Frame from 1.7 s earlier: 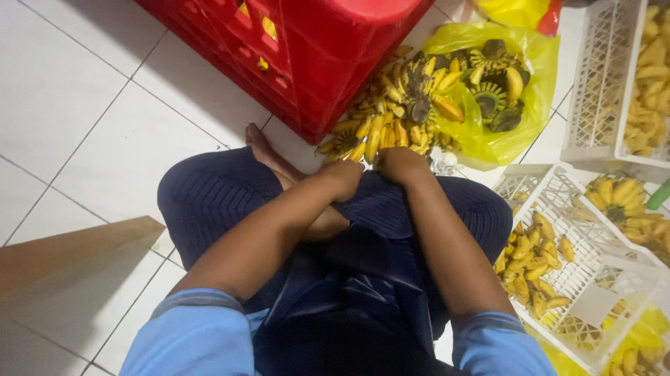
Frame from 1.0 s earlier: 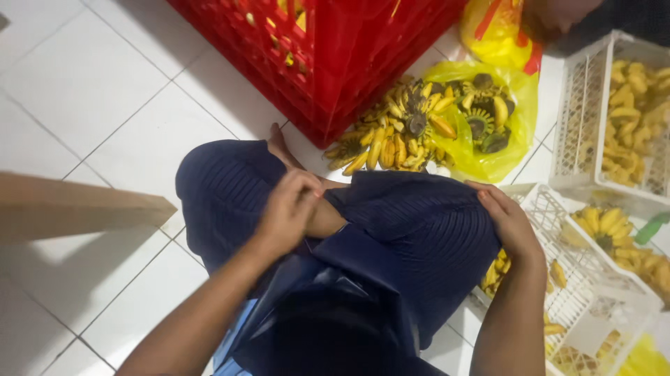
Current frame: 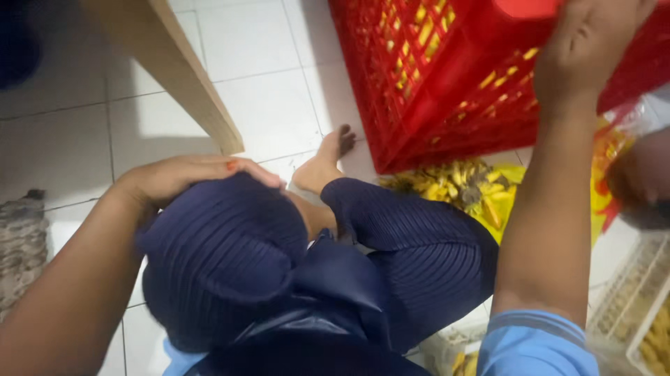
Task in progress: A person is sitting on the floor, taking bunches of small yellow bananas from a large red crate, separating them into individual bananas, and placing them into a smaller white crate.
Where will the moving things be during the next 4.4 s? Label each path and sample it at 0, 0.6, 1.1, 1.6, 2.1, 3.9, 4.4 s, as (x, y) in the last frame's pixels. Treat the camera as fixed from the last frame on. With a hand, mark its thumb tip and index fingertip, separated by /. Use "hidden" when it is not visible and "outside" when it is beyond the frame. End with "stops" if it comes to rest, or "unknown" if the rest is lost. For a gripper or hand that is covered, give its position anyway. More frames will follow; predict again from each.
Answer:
left hand: (245, 174)/(278, 189) (207, 212)/(216, 216) unknown

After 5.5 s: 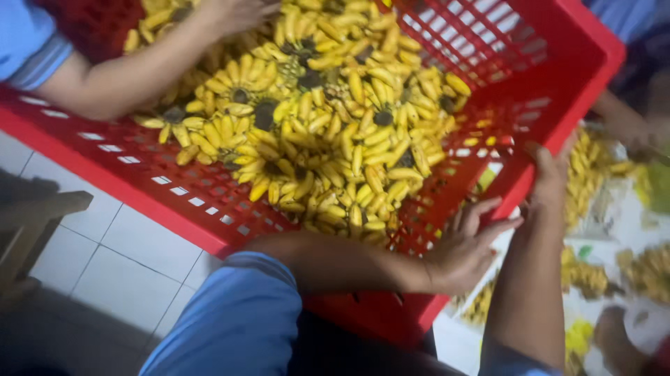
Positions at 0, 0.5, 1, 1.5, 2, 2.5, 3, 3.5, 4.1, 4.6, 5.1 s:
small banana bunch with dark stem: hidden hidden hidden hidden hidden hidden hidden (391, 186) (376, 130) (395, 182) (435, 222)
small yellow banana: hidden hidden hidden hidden hidden hidden hidden hidden hidden (400, 212) (526, 260)
plump yellow banana: hidden hidden hidden hidden hidden hidden hidden (404, 218) (395, 172) (425, 216) (445, 267)
small yellow banana: hidden hidden hidden hidden hidden hidden hidden hidden hidden (374, 203) (413, 260)
left hand: (492, 261)/(521, 226) (490, 252)/(524, 227) (493, 247)/(510, 205) (490, 255)/(501, 210) (362, 198)/(365, 197) (363, 227)/(365, 214) (353, 229)/(351, 225) (395, 204)/(385, 187) (389, 156)/(374, 142) (411, 182)/(411, 174) (440, 225)/(441, 225)
right hand: (524, 145)/(570, 123) (517, 145)/(567, 122) (523, 142)/(566, 114) (522, 152)/(573, 121) (512, 169)/(516, 142) (525, 167)/(517, 147) (523, 169)/(512, 149) (483, 164)/(485, 149) (394, 157)/(388, 142) (426, 206)/(417, 192) (519, 263)/(510, 255)

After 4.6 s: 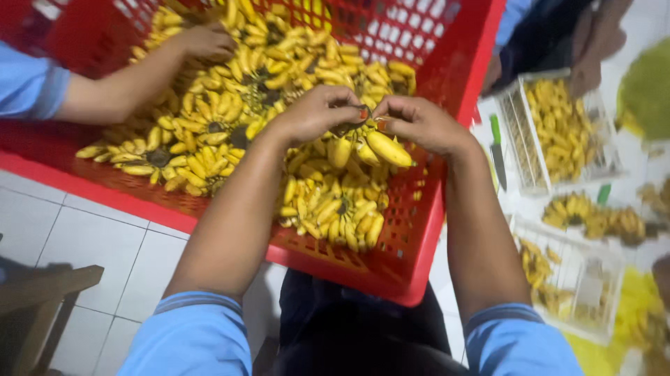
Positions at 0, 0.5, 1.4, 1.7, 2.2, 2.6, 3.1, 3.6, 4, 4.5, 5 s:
small banana bunch with dark stem: (351, 125) (395, 144) (364, 117) (353, 109) (353, 100) (351, 88) (360, 97) (339, 88) (354, 89) (371, 97) (363, 90)
small yellow banana: (366, 154) (494, 156) hidden hidden hidden hidden hidden hidden hidden hidden hidden
plump yellow banana: (389, 149) (421, 184) (404, 139) (388, 126) (387, 122) (398, 123) (392, 128) (393, 125) (389, 125) (392, 126) (449, 162)
small yellow banana: (340, 153) (389, 187) (359, 150) (351, 145) (348, 140) (349, 128) (357, 134) (360, 119) (369, 130) (417, 122) (472, 112)
left hand: (364, 120)/(364, 116) (399, 143)/(402, 147) (376, 121)/(369, 121) (372, 109)/(358, 114) (372, 104)/(359, 111) (369, 95)/(356, 100) (376, 106)/(367, 99) (353, 81)/(350, 83) (370, 100)/(364, 94) (385, 109)/(377, 99) (373, 98)/(369, 97)
right hand: (385, 137)/(373, 128) (489, 160)/(479, 158) (525, 163)/(519, 165) (381, 137)/(390, 121) (375, 131)/(389, 129) (387, 133)/(395, 126) (365, 134)/(380, 119) (377, 130)/(381, 129) (366, 130)/(377, 130) (369, 131)/(369, 117) (493, 107)/(470, 95)

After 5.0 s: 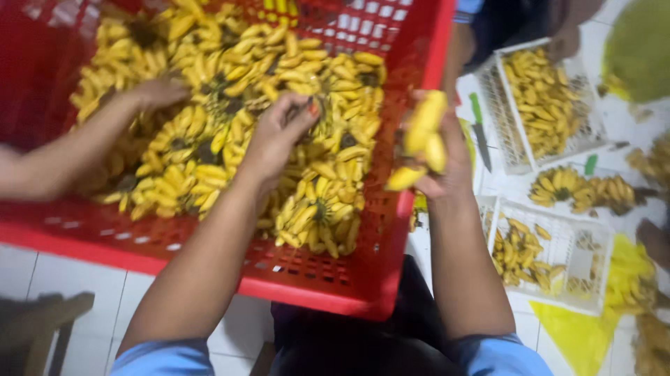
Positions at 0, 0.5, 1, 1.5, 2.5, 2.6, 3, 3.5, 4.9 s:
small banana bunch with dark stem: (309, 108) (481, 144) (475, 170) hidden hidden hidden hidden hidden hidden
plump yellow banana: (406, 176) (484, 257) (527, 278) hidden hidden hidden hidden hidden hidden
small yellow banana: (425, 122) (495, 233) hidden hidden hidden hidden hidden hidden hidden
left hand: (319, 115)/(317, 113) (487, 165)/(489, 135) (478, 173)/(467, 169) (482, 169)/(474, 171) (399, 270)/(411, 186) (398, 271)/(411, 184) (303, 281)/(291, 286) (309, 272)/(292, 276) (314, 155)/(315, 160)
right hand: (445, 116)/(422, 103) (506, 226)/(495, 229) (547, 252)/(548, 257) (511, 246)/(508, 240) (421, 166)/(415, 161) (418, 169)/(412, 164) (405, 171)/(412, 166) (399, 172)/(417, 162) (360, 183)/(367, 165)

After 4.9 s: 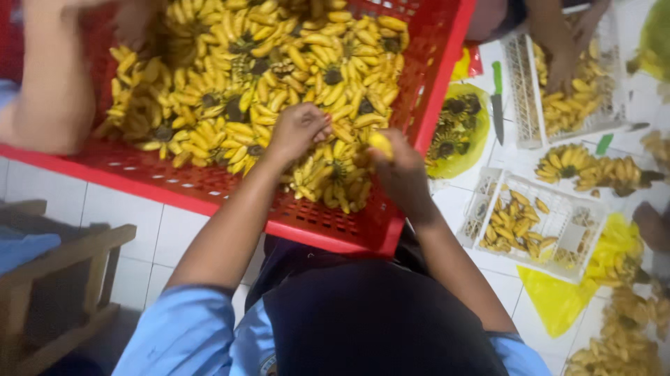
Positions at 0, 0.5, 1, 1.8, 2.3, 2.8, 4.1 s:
small yellow banana: (380, 145) (398, 142) (377, 149) (480, 201) hidden hidden hidden
small yellow banana: hidden hidden (348, 157) (471, 217) hidden hidden hidden
small yellow banana: hidden hidden hidden (369, 119) (354, 127) (363, 145) hidden
left hand: (330, 126)/(330, 130) (339, 174)/(338, 167) (346, 148)/(349, 143) (341, 143)/(344, 135) (352, 129)/(357, 129) (358, 137)/(362, 147) (385, 126)/(399, 118)
right hand: (368, 154)/(375, 138) (393, 147)/(397, 127) (355, 160)/(361, 141) (479, 204)/(474, 202) (533, 195)/(532, 191) (364, 156)/(363, 135) (459, 152)/(449, 132)

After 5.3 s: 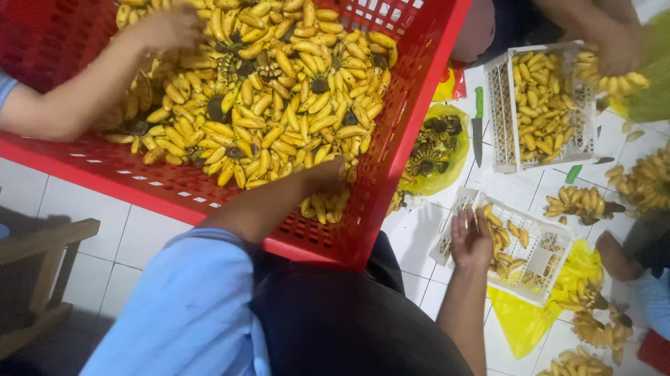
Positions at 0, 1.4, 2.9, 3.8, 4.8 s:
left hand: (349, 197)/(343, 177) (291, 171)/(297, 155) (241, 120)/(237, 116) (279, 143)/(275, 142) (316, 134)/(310, 131)
right hand: (485, 221)/(481, 217) (525, 260)/(518, 266) (266, 132)/(281, 113) (408, 126)/(378, 113) (519, 220)/(525, 213)

